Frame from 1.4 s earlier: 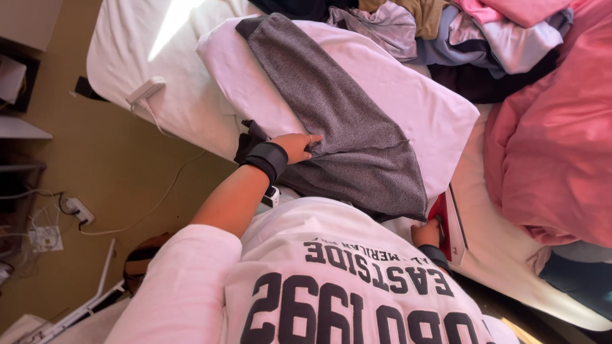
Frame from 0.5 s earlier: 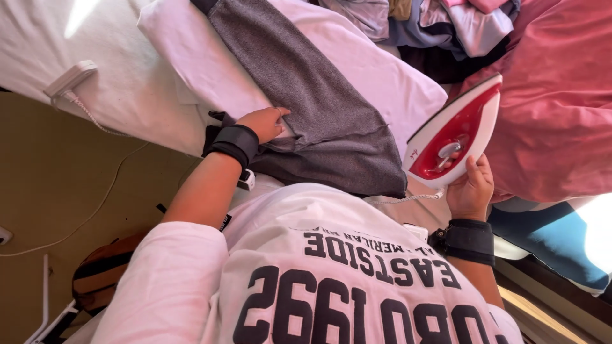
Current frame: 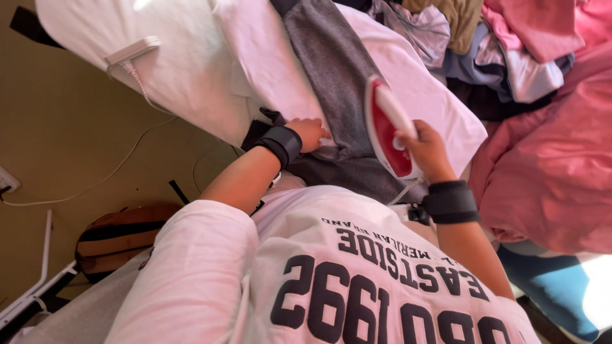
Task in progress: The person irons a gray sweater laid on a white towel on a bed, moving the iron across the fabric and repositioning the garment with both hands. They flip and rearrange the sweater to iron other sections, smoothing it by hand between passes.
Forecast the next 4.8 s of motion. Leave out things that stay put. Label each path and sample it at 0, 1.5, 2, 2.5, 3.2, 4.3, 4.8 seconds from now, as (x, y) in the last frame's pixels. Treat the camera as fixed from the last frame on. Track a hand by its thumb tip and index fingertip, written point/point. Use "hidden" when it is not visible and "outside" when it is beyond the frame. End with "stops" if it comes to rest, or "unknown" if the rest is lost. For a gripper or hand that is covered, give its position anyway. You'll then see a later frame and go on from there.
red and white iron: (390, 129) (354, 93) (397, 119) (323, 66) (467, 189) (438, 236) (458, 250)
gray sweater with dark trim: (339, 105) (331, 103) (344, 101) (338, 127) (380, 138) (452, 198) (488, 216)
left hand: (320, 142)/(325, 135) (308, 95)/(304, 97) (320, 64)/(296, 49) (307, 101)/(302, 95) (313, 96)/(299, 90) (402, 137)/(393, 132) (455, 229)/(488, 155)
right hand: (401, 134)/(406, 126) (355, 97)/(368, 93) (407, 127)/(413, 127) (323, 71)/(339, 67) (464, 192)/(475, 188) (430, 215)/(443, 202) (479, 203)/(461, 208)

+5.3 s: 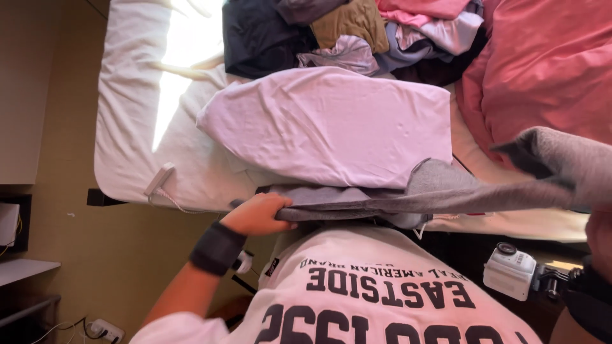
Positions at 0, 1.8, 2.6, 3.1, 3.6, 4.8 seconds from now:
gray sweater with dark trim: (421, 196) outside outside outside (377, 60) outside
left hand: (295, 228)/(281, 218) outside outside (163, 78)/(175, 72) (250, 134)/(248, 123) outside
right hand: (570, 205)/(537, 178) outside outside unknown

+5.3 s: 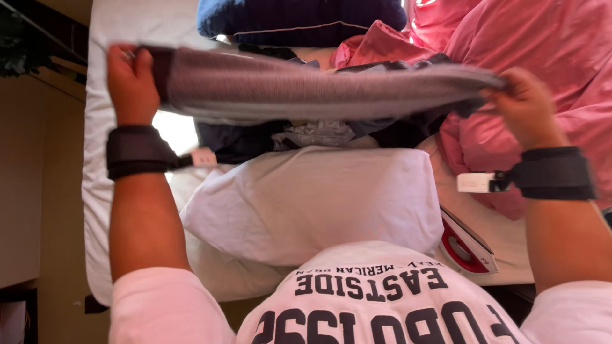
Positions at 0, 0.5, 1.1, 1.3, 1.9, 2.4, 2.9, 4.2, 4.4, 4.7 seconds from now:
gray sweater with dark trim: (320, 88) (337, 156) (335, 176) (331, 174) (330, 166) (320, 171) (317, 172) (323, 169) (325, 172) (332, 172)
left hand: (144, 57)/(137, 55) (230, 206)/(228, 196) (235, 234)/(238, 220) (236, 232)/(235, 219) (342, 187)/(336, 172) (341, 167)/(336, 162) (332, 173)/(330, 164) (239, 234)/(220, 225) (241, 237)/(223, 228) (246, 232)/(231, 224)
right hand: (482, 97)/(488, 94) (445, 233)/(445, 229) (429, 237)/(436, 235) (414, 227)/(427, 217) (392, 190)/(401, 186) (395, 164)/(396, 156) (402, 219)/(410, 198) (442, 269)/(448, 256) (436, 268)/(450, 252) (443, 257)/(454, 251)

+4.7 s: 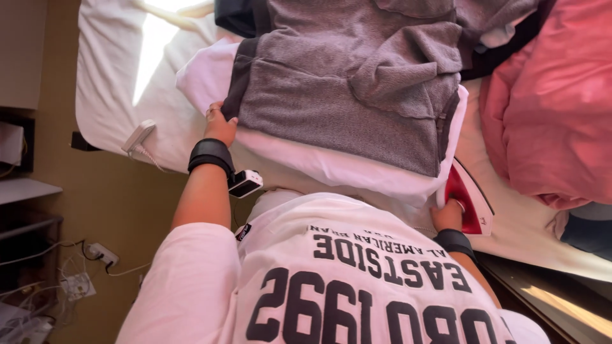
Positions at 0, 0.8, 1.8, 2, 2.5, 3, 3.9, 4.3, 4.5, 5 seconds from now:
red and white iron: (467, 199) (306, 128) (232, 98) (240, 113) (318, 125) (389, 150) (403, 141) (433, 173) (443, 155) (413, 144)
gray sweater with dark trim: (352, 76) (344, 63) (335, 46) (335, 47) (349, 46) stops
left hand: (236, 120)/(221, 106) (254, 118)/(244, 113) (254, 124)/(248, 120) (251, 123)/(245, 119) (281, 108)/(260, 72) (282, 114)/(268, 78) (312, 148)/(304, 118) (308, 138)/(300, 117) (310, 132)/(305, 114) (301, 134)/(307, 114)
right hand: (434, 206)/(447, 204) (342, 148)/(362, 147) (265, 99)/(281, 96) (278, 112)/(289, 108) (349, 136)/(362, 135) (412, 159)/(425, 171) (403, 136)/(418, 127) (430, 169)/(443, 152) (436, 149)/(453, 143) (412, 146)/(428, 131)

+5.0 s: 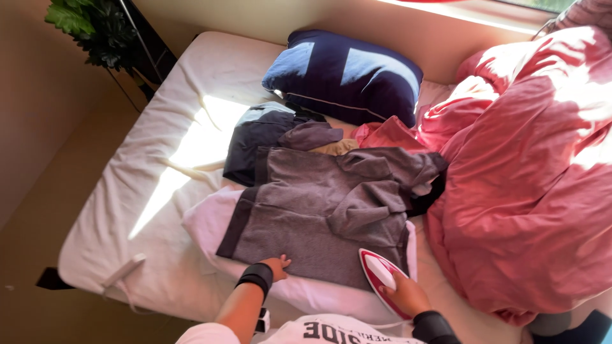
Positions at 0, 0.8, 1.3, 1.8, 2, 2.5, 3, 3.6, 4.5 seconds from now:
red and white iron: (383, 281) (346, 263) (369, 292) (328, 247) (328, 250) (387, 293) (373, 284) (395, 295) (450, 335)
left hand: (286, 277)/(291, 260) (278, 275)/(289, 258) (283, 271)/(291, 256) (277, 268)/(277, 248) (271, 262)/(273, 250) (252, 268)/(252, 249) (245, 276)/(248, 275) (250, 280)/(251, 268) (251, 286)/(251, 269)
right hand: (381, 289)/(391, 277) (349, 269)/(356, 262) (371, 300)/(375, 292) (334, 249)/(337, 245) (334, 252)/(337, 247) (384, 302)/(391, 301) (362, 293)/(368, 287) (386, 301)/(395, 306) (422, 340)/(432, 336)

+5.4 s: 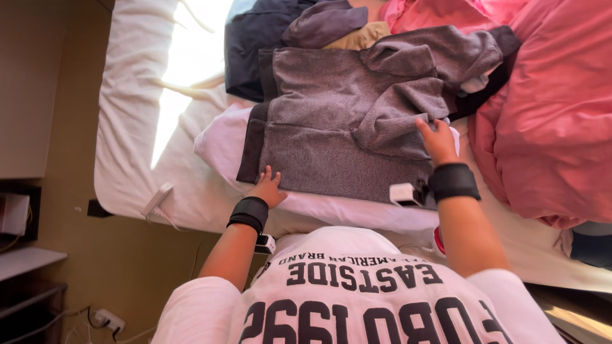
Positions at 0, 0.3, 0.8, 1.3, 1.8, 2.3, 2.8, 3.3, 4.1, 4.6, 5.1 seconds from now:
gray sweater with dark trim: (349, 117) (345, 117) (344, 115) (346, 115) (352, 118) (351, 114) (344, 118) (348, 114) (354, 124) stops
left hand: (286, 193)/(278, 175) (318, 175)/(327, 151) (359, 165)/(371, 162) (327, 145)/(305, 130) (293, 127)/(266, 116) (260, 153)/(259, 149) (243, 178)/(236, 175) (237, 163)/(232, 166) (239, 176)/(229, 176) (247, 158)/(233, 155) (252, 163)/(234, 143)
right hand: (416, 122)/(432, 124) (385, 142)/(389, 143) (370, 189)/(363, 180) (386, 178)/(380, 156) (381, 195)/(370, 170) (371, 160)/(358, 144) (363, 132)/(364, 132) (377, 191)/(375, 163) (396, 198)/(391, 184) (411, 188)/(419, 187) (407, 186)/(419, 177)

